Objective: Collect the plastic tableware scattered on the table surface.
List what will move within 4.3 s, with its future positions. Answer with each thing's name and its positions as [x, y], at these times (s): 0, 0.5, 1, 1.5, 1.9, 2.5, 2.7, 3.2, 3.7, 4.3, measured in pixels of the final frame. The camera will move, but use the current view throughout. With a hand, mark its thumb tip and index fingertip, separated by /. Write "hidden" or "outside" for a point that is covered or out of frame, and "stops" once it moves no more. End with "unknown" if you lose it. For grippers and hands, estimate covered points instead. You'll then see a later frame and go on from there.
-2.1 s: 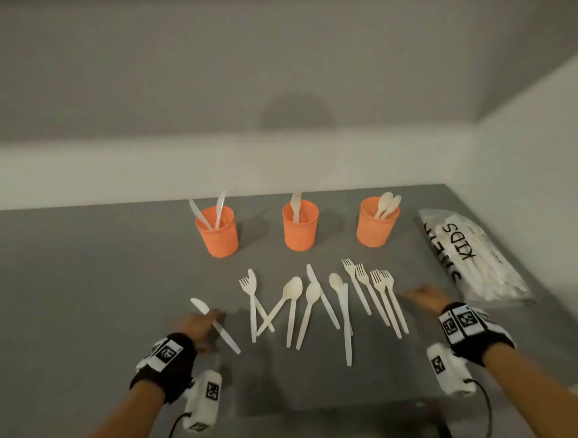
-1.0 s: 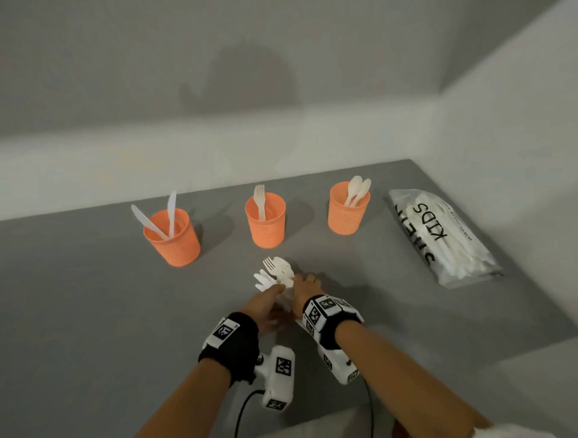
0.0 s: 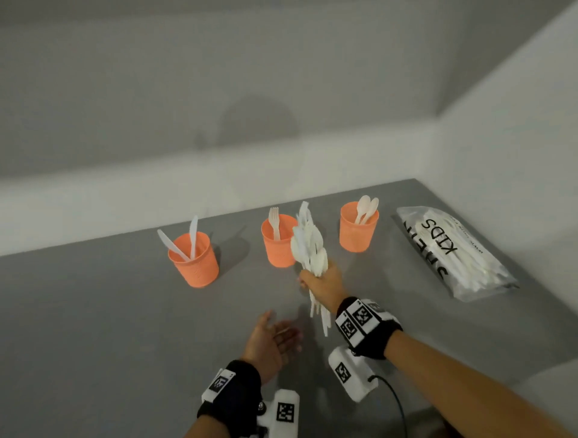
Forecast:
bunch of white plastic cutlery: [312, 257] [305, 259] [305, 269] [306, 274] [328, 262] [338, 253] [335, 245] [313, 237] [311, 251] [294, 246]
bunch of white plastic knives: hidden hidden hidden [289, 241] [261, 206] [305, 223] [290, 229] [272, 220] [266, 209] [237, 206]
left hand: [276, 309]/[296, 324] [293, 295]/[309, 292] [302, 301]/[312, 314] [285, 233]/[282, 236] [254, 196]/[264, 198] [308, 220]/[312, 227] [279, 217]/[281, 220] [293, 217]/[288, 230] [273, 205]/[273, 213] [241, 197]/[248, 203]
right hand: [303, 276]/[300, 269] [284, 282]/[290, 271] [290, 281]/[289, 278] [287, 287]/[286, 280] [311, 272]/[312, 268] [323, 255]/[318, 249] [319, 253]/[321, 255] [304, 253]/[305, 246] [295, 259]/[297, 255] [293, 262]/[290, 246]

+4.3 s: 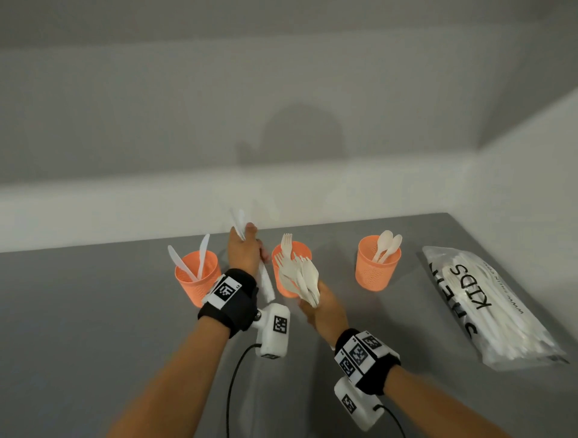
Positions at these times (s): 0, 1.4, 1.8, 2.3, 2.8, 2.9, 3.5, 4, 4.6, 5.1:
bunch of white plastic cutlery: [301, 281] [297, 279] [314, 279] [298, 279] [287, 279] [287, 283] [301, 295] [322, 283] [347, 292] [351, 293]
bunch of white plastic knives: [244, 235] [150, 209] [185, 235] [187, 247] [189, 259] stops
bunch of white plastic forks: hidden hidden hidden hidden hidden hidden [274, 261] [297, 262] [309, 244] [329, 242]
left hand: [250, 224]/[256, 232] [167, 189]/[168, 214] [196, 223]/[196, 237] [197, 219]/[207, 218] [278, 269]/[273, 285] [275, 270]/[272, 288] [288, 260]/[282, 260] [299, 269]/[298, 267] [324, 252]/[321, 253] [334, 250]/[331, 246]
right hand: [298, 299]/[297, 280] [281, 285]/[287, 296] [299, 281]/[301, 290] [282, 280]/[283, 292] [272, 286]/[269, 293] [275, 291]/[268, 296] [292, 306]/[286, 298] [308, 285]/[305, 304] [333, 301]/[327, 300] [342, 304]/[326, 299]

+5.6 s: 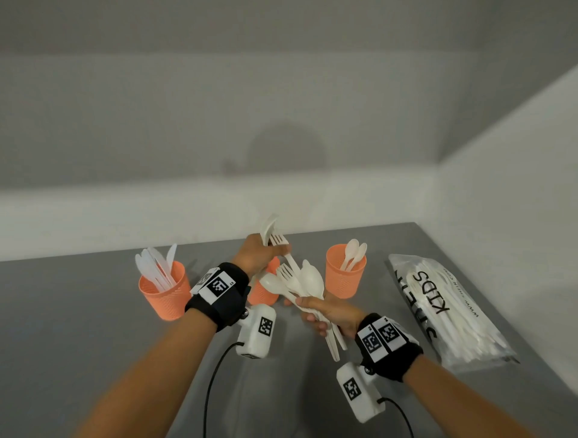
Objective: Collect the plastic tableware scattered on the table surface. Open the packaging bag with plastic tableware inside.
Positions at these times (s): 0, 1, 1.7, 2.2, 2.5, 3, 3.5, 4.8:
bunch of white plastic cutlery: [307, 294] [305, 291] [328, 282] [330, 267] [373, 215] [354, 242] [346, 254] [346, 254]
bunch of white plastic forks: [273, 238] [255, 234] [253, 239] [282, 252] [227, 224] [245, 243] [256, 254] [256, 254]
left hand: [288, 246]/[280, 251] [262, 234]/[261, 242] [275, 236]/[269, 246] [305, 248]/[303, 266] [241, 208]/[248, 223] [258, 226]/[249, 237] [262, 240]/[253, 232] unknown
right hand: [294, 297]/[282, 302] [287, 287]/[278, 297] [308, 279]/[319, 298] [308, 268]/[321, 275] [353, 206]/[359, 216] [338, 239]/[347, 235] [343, 242]/[335, 237] unknown

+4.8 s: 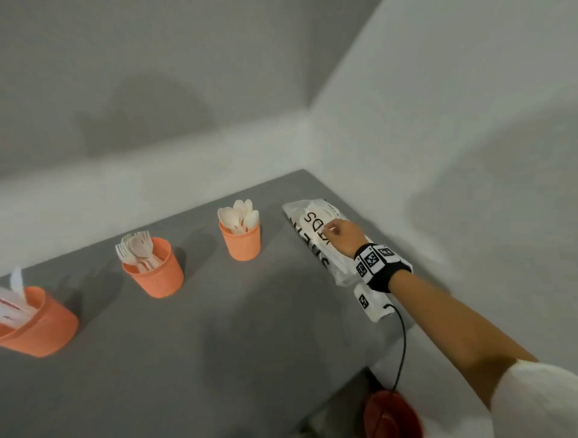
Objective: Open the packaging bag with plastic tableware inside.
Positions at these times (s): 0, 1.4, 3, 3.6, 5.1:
translucent printed zip bag: hidden hidden hidden [210, 313] [230, 309]

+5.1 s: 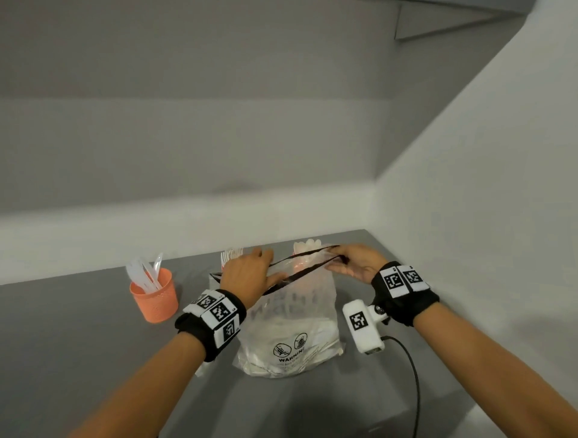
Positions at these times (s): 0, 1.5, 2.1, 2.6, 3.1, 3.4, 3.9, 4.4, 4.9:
translucent printed zip bag: [289, 321] [291, 334] [290, 333] [294, 332] [290, 339] [290, 347] [294, 331] [287, 329] [284, 324]
left hand: [285, 268]/[268, 257] [248, 301]/[260, 304] [245, 312]/[255, 316] [276, 323]/[268, 333] [278, 308]/[254, 295] [271, 311]/[261, 330] [261, 297]/[256, 302] [274, 362]/[275, 351] [254, 325]/[255, 319]
right hand: [329, 252]/[323, 250] [307, 316]/[308, 324] [302, 321]/[308, 332] [328, 282]/[315, 299] [295, 321]/[307, 301] [302, 312]/[320, 324] [311, 298]/[315, 295] [320, 346]/[311, 341] [314, 332]/[308, 316]

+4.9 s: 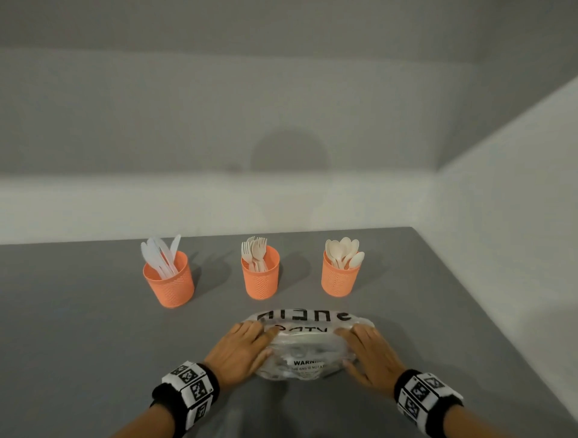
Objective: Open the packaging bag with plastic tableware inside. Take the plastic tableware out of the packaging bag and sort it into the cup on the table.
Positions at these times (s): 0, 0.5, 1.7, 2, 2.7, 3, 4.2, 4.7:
translucent printed zip bag: [308, 343] [306, 355] [310, 351] [309, 362] [314, 352] [313, 340] [364, 343] [382, 348]
thick bundle of white plastic cutlery: hidden hidden hidden [308, 352] [300, 340] [299, 327] [354, 317] [389, 285]
left hand: [271, 341]/[274, 329] [266, 380]/[265, 369] [283, 331]/[278, 328] [272, 376]/[272, 328] [273, 357]/[280, 315] [271, 339]/[278, 306] [323, 332]/[325, 302] [338, 310]/[343, 307]
right hand: [343, 359]/[337, 336] [337, 377]/[348, 372] [329, 351]/[326, 353] [345, 364]/[330, 325] [312, 362]/[311, 314] [310, 346]/[310, 313] [358, 345]/[356, 313] [374, 301]/[378, 307]

